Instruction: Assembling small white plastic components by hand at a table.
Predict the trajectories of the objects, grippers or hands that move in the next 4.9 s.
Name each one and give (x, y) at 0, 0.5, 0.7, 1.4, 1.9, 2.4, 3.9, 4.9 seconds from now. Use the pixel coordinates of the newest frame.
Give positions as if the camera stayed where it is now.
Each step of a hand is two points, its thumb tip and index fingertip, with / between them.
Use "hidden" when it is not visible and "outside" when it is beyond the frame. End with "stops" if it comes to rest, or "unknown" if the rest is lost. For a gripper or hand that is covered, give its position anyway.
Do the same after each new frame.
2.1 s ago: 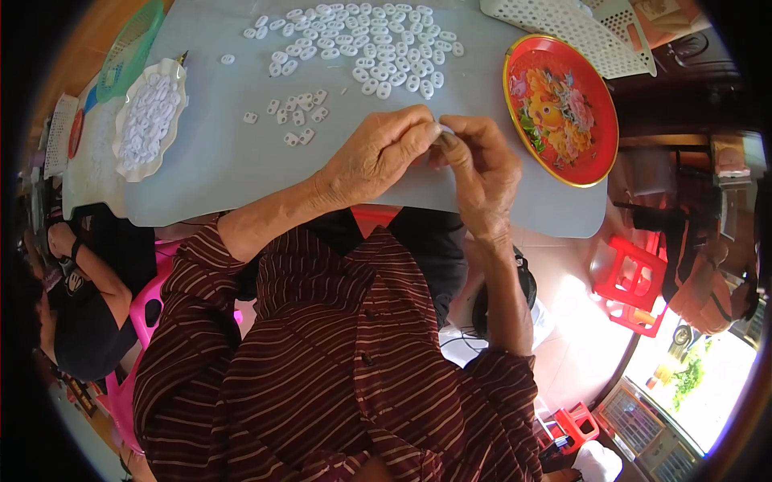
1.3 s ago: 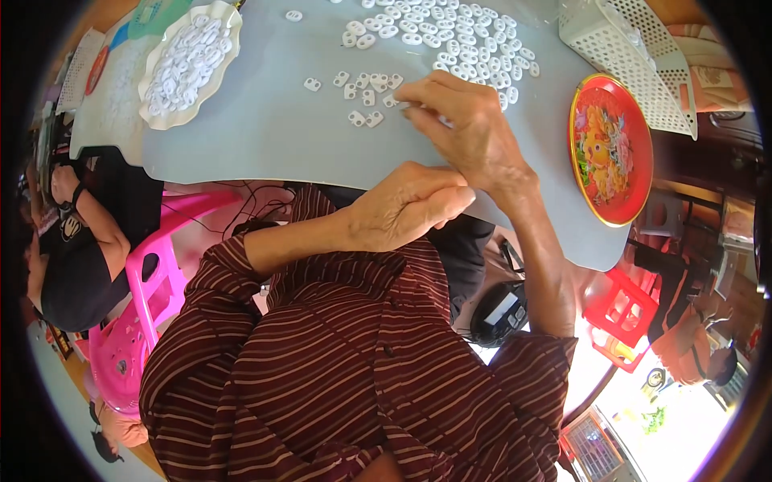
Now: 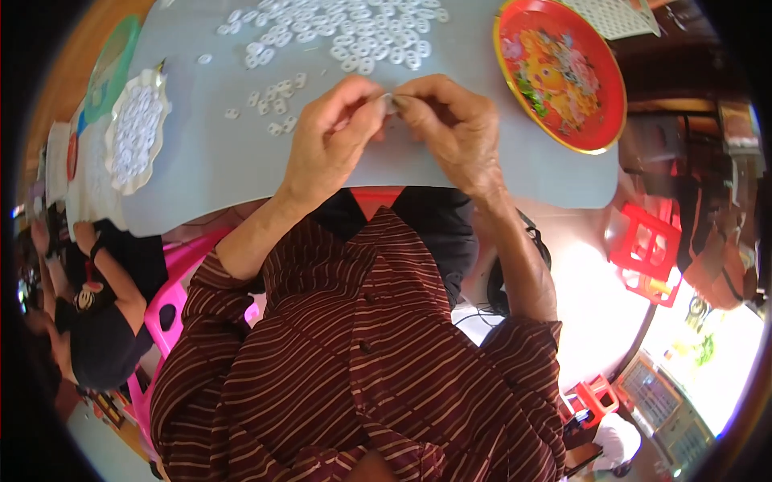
white rectangular two-hole plastic piece: (388, 104) (401, 117) (402, 118) (403, 123) (405, 129) (408, 113) (434, 102) (437, 103)
left hand: (382, 105)/(384, 109) (397, 114)/(401, 124) (397, 115)/(403, 124) (400, 120)/(404, 127) (403, 130)/(403, 136) (401, 109)/(406, 119) (429, 100)/(431, 107) (436, 113)/(436, 122)
right hand: (404, 103)/(398, 100) (507, 71)/(508, 66) (529, 56)/(529, 49) (534, 55)/(536, 52) (522, 46)/(529, 47) (444, 101)/(444, 96) (449, 98)/(445, 90) (446, 95)/(443, 109)

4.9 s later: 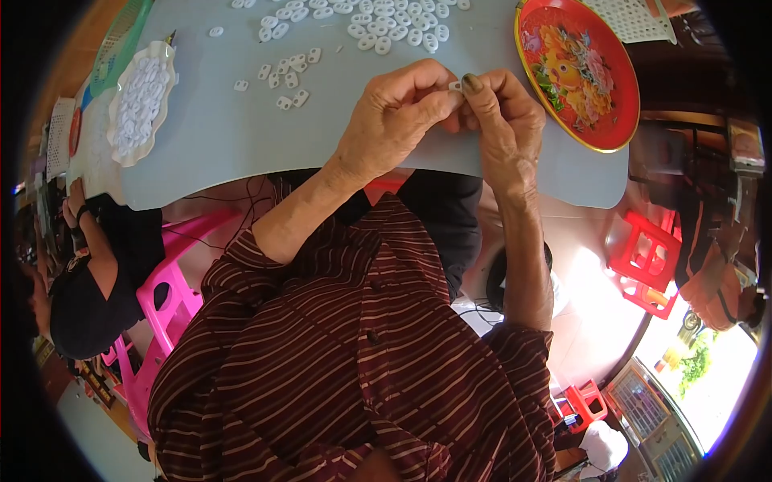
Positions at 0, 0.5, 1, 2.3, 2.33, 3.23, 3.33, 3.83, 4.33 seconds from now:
white oval two-hole plastic cover: hidden hidden hidden (431, 32) (433, 36) (459, 63) (460, 67) (471, 79) (460, 80)
left hand: (456, 98)/(454, 108) (448, 85)/(454, 98) (328, 94)/(330, 81) (426, 47)/(420, 38) (428, 47)/(426, 42) (446, 58)/(461, 49) (446, 62)/(463, 48) (454, 73)/(460, 67) (447, 73)/(437, 86)
right hand: (467, 81)/(462, 95) (467, 80)/(458, 89) (476, 90)/(475, 89) (474, 91)/(472, 90) (474, 91)/(471, 89) (464, 93)/(474, 82) (465, 94)/(475, 83) (471, 92)/(478, 71) (442, 101)/(462, 69)

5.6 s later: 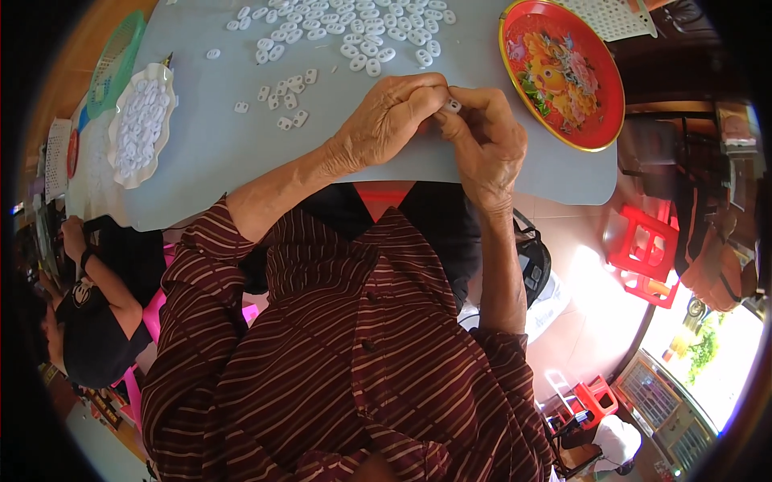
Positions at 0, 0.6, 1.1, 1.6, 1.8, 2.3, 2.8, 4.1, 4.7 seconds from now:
white rectangular two-hole plastic piece: (300, 118) (300, 118) (300, 118) (300, 118) (299, 121) (353, 122) (419, 130) (428, 111) (438, 103)
left hand: (440, 94)/(430, 107) (438, 111)/(427, 156) (423, 127)/(414, 168) (403, 222)/(405, 226) (368, 212)/(368, 226) (366, 180)/(369, 203) (412, 114)/(408, 120) (417, 105)/(422, 114) (433, 98)/(437, 109)
right hand: (439, 112)/(452, 98) outside (446, 53)/(444, 48) (319, 115)/(308, 106) (316, 119)/(309, 110) (331, 120)/(325, 109) (424, 128)/(421, 109) (501, 82)/(498, 77) (454, 95)/(454, 82)

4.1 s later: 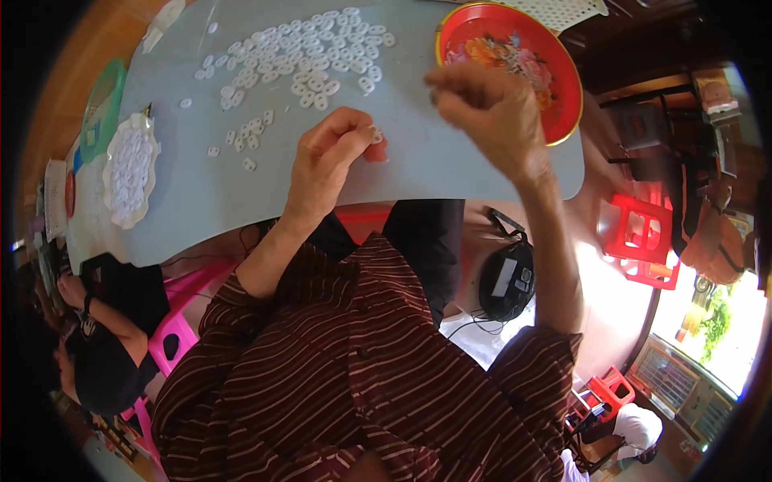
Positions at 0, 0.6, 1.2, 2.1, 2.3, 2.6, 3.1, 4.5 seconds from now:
white rectangular two-hole plastic piece: (375, 135) (382, 126) (392, 128) (393, 137) (394, 137) (392, 136) (392, 134) (396, 125)
left hand: (365, 130)/(372, 138) (375, 122)/(384, 131) (387, 129)/(391, 136) (387, 136)/(388, 144) (388, 139)/(389, 147) (389, 139)/(390, 147) (388, 135)/(394, 143) (361, 92)/(378, 79)
right hand: (442, 95)/(440, 90) (398, 115)/(397, 102) (405, 118)/(407, 105) (401, 122)/(402, 124) (401, 125)/(399, 130) (395, 120)/(405, 135) (397, 122)/(398, 131) (396, 125)/(395, 121)

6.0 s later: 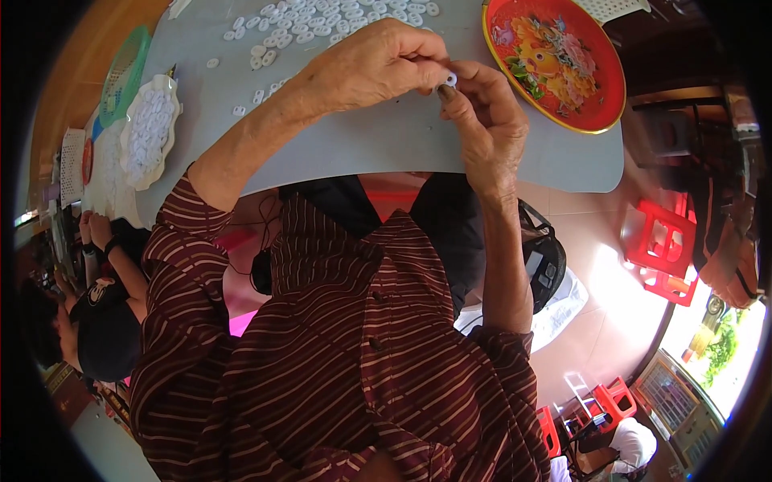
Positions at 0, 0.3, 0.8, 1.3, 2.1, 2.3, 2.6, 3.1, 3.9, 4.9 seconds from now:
white rectangular two-hole plastic piece: (440, 90) (441, 89) (442, 93) (437, 97) (439, 103) (440, 106) (443, 93) outside hidden hidden
white rectangular two-hole plastic piece: (275, 125) (275, 125) (275, 125) (275, 125) (275, 125) (275, 125) (275, 125) (275, 125) (275, 125) (332, 98)
white oval two-hole plastic cover: (449, 80) (447, 75) (447, 83) (443, 88) (438, 100) (438, 103) (442, 90) outside hidden hidden
left hand: (444, 74)/(435, 80) (440, 75)/(432, 84) (437, 77)/(429, 85) (434, 81)/(425, 86) (432, 88)/(418, 100) (434, 89)/(421, 103) (433, 83)/(422, 101) (426, 91)/(425, 125) (373, 138)/(369, 170) (339, 151)/(347, 169)
right hand: (442, 92)/(452, 69) (445, 91)/(454, 67) (427, 102)/(444, 69) (423, 107)/(441, 80) (422, 112)/(439, 98) (425, 114)/(439, 100) (431, 103)/(440, 92) outside (349, 49)/(342, 43) (353, 103)/(338, 82)

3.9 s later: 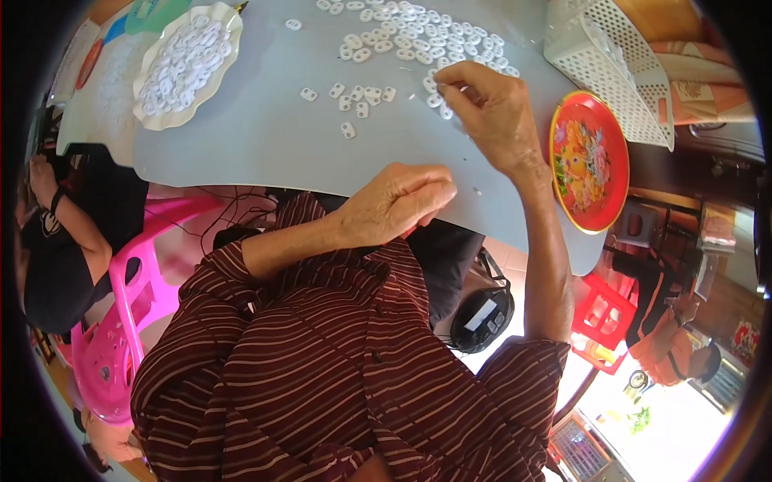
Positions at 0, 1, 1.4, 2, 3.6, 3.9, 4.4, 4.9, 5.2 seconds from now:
white rectangular two-hole plastic piece: (347, 130) (419, 131) (449, 149) (465, 175) (463, 180) (475, 171) (478, 169) (478, 168) (477, 175)
left hand: (446, 186)/(426, 210) (418, 188)/(408, 202) (445, 145)/(434, 152) (460, 178)/(456, 179) (459, 185)/(453, 185) (470, 172)/(463, 175) (473, 172)/(468, 174) (475, 172)/(469, 176) (473, 177)/(461, 182)
right hand: (450, 91)/(444, 81) (432, 142)/(428, 117) (460, 154)/(462, 137) (581, 150)/(580, 143) (566, 131)/(566, 127) (498, 175)/(490, 166) (494, 167)/(498, 151) (493, 167)/(496, 152) (489, 169)/(485, 167)

